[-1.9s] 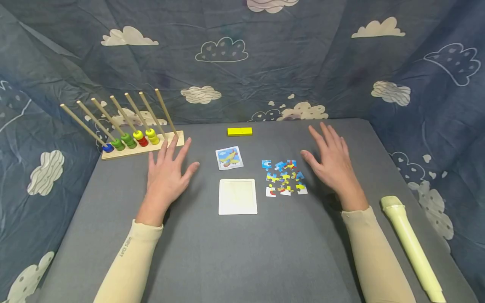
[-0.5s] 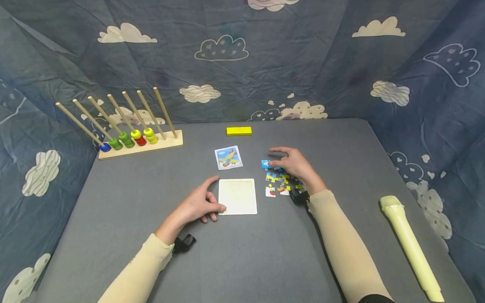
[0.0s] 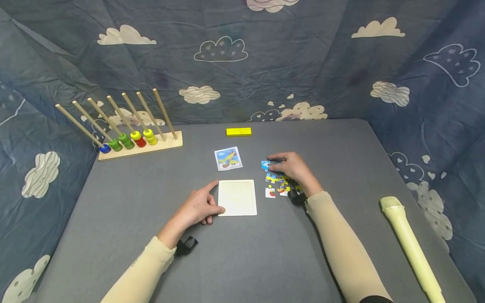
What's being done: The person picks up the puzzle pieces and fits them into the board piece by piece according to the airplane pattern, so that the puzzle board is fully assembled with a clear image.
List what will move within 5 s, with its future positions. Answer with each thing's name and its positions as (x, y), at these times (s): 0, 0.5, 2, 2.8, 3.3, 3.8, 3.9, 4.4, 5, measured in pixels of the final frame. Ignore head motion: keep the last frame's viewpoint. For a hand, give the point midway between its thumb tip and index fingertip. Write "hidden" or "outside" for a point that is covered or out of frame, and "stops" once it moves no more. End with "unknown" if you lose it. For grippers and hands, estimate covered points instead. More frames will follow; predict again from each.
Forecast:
blue puzzle piece with white cloud: (266, 165) (266, 165) (234, 186) (227, 188) stops
right hand: (275, 163) (274, 164) (243, 184) (236, 186) (236, 186) (236, 187) (236, 186) (240, 179) (283, 153)

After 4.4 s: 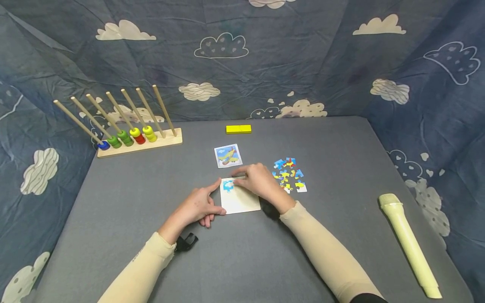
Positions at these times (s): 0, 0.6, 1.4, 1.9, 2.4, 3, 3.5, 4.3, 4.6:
blue sky edge puzzle piece: (279, 164) (279, 164) (280, 164) (281, 163) (281, 160) (271, 160) (246, 180) (237, 183) (237, 184)
right hand: (240, 177) (283, 150) (287, 162) (289, 164) (293, 159) (282, 159) (258, 177) (247, 181) (247, 184)

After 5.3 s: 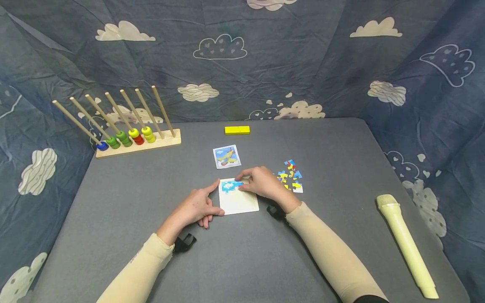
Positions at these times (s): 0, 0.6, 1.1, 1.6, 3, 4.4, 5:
puzzle piece with red airplane tail: (289, 164) (289, 164) (289, 164) (289, 164) hidden (289, 160) (282, 155)
right hand: (244, 184) (240, 186) (240, 186) (239, 185) (272, 157) (299, 159) (291, 158)

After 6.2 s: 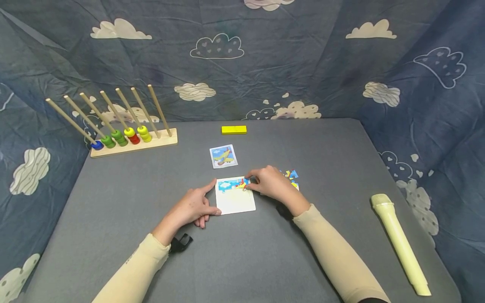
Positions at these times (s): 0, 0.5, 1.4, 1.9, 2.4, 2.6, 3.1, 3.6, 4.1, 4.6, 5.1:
blue and yellow airplane nose puzzle piece: (266, 175) (266, 175) (266, 175) (266, 175) (266, 175) (266, 175) (266, 175) (266, 175) (266, 175) (262, 174) (231, 192)
right hand: (252, 183) (250, 182) (248, 185) (247, 183) (248, 184) (247, 182) (248, 185) (276, 164) (274, 176) (271, 175) (242, 190)

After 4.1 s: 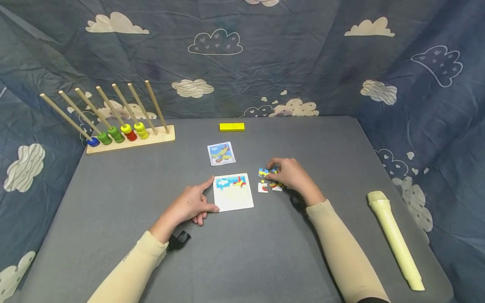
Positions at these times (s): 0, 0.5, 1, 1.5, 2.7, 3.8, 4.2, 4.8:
blue and yellow airplane nose puzzle piece: (264, 173) (260, 171) (229, 189) (223, 191) stops
right hand: (272, 174) (269, 172) (241, 188) (233, 191) (229, 192) (240, 175) (283, 163) (287, 175)

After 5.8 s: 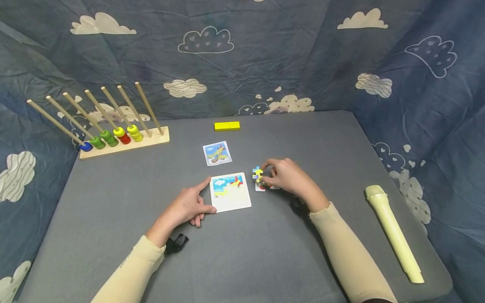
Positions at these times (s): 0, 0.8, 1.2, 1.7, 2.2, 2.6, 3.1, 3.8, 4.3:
yellow airplane body puzzle piece: (258, 173) (231, 189) stops
right hand: (268, 175) (241, 189) (240, 190) (235, 192) (235, 193) (236, 193) (258, 165) (296, 164) (295, 168)

